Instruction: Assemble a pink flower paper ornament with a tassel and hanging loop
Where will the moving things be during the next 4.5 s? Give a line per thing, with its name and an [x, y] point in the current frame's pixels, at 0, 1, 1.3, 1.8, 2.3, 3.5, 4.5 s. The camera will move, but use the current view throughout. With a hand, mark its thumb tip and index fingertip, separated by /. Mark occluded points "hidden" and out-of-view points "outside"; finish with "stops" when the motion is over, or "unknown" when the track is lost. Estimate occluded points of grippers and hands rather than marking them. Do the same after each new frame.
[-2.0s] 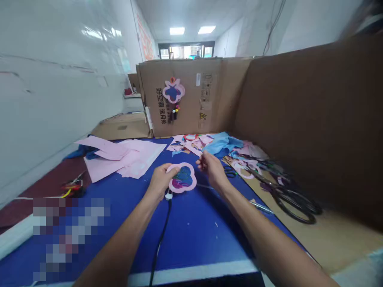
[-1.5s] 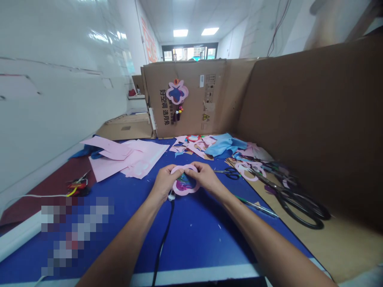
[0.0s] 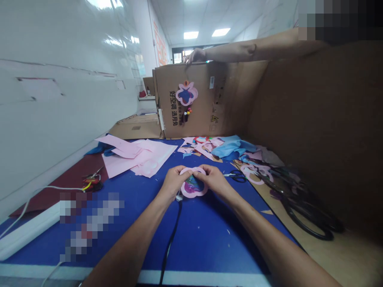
right hand: [192, 173]/[197, 175] [192, 173]/[196, 175] [192, 173]/[195, 175] [207, 161]/[207, 164] [196, 165]/[195, 169] [193, 171]/[195, 175] [194, 169]/[198, 173]

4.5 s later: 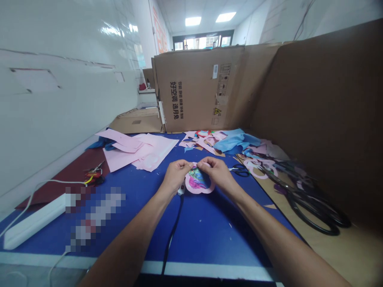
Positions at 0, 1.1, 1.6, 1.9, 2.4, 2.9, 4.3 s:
pink paper flower with shiny blue center: [198, 179] [196, 177] [195, 173] [196, 174] [194, 172] [195, 174] [203, 171]

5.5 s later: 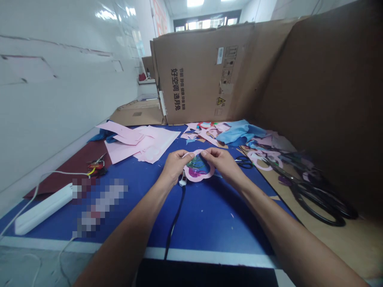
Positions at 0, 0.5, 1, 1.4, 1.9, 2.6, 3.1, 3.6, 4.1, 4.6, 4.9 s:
pink paper flower with shiny blue center: [199, 165] [193, 157] [194, 150] [195, 146] [197, 147] [200, 157] [200, 165] [200, 170] stops
left hand: [197, 154]/[193, 159] [191, 148]/[188, 153] [191, 147]/[190, 156] [193, 150]/[193, 157] [197, 152]/[192, 160] [201, 156]/[197, 161] stops

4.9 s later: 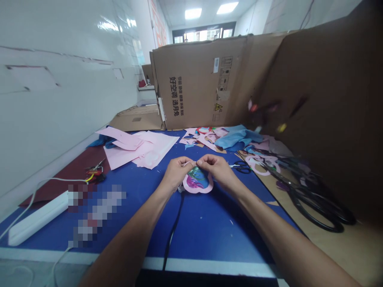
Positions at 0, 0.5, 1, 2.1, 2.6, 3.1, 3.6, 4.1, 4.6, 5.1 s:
pink paper flower with shiny blue center: [197, 178] [197, 177] [197, 178] [196, 177] [196, 179] [197, 176] [198, 174] [199, 170] [196, 162] [196, 154]

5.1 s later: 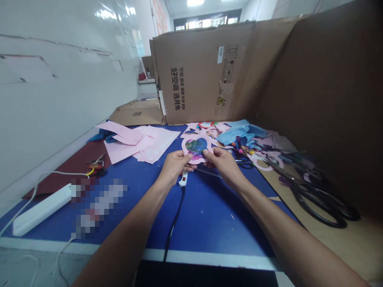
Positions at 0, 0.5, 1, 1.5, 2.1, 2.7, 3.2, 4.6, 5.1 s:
pink paper flower with shiny blue center: [197, 148] [196, 148] [198, 157] [199, 168] [200, 173] [199, 174] [200, 173] [198, 168] [199, 170]
right hand: [201, 150]/[206, 158] [197, 156]/[203, 158] stops

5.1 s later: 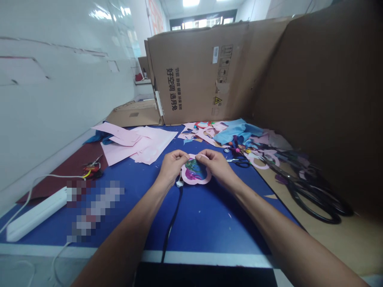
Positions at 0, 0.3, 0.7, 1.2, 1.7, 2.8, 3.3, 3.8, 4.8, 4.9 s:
pink paper flower with shiny blue center: [196, 170] [196, 170] [195, 169] [195, 168] [194, 159] [191, 160] [190, 151] [193, 148] stops
left hand: [190, 157]/[188, 159] [191, 157]/[190, 160] [191, 156]/[190, 159] [189, 151]/[184, 159] [193, 153]/[190, 156] [188, 155]/[187, 156] [190, 152]/[189, 154] [186, 146]/[188, 154] [191, 153]/[189, 154] [190, 152]/[189, 151]
right hand: [195, 156]/[198, 161] [195, 156]/[198, 161] [195, 155]/[200, 161] [196, 154]/[200, 161] [198, 152]/[202, 158] [194, 158]/[196, 157] [197, 154]/[200, 155] [200, 151]/[205, 153] [197, 155]/[201, 152] [197, 154]/[201, 152]

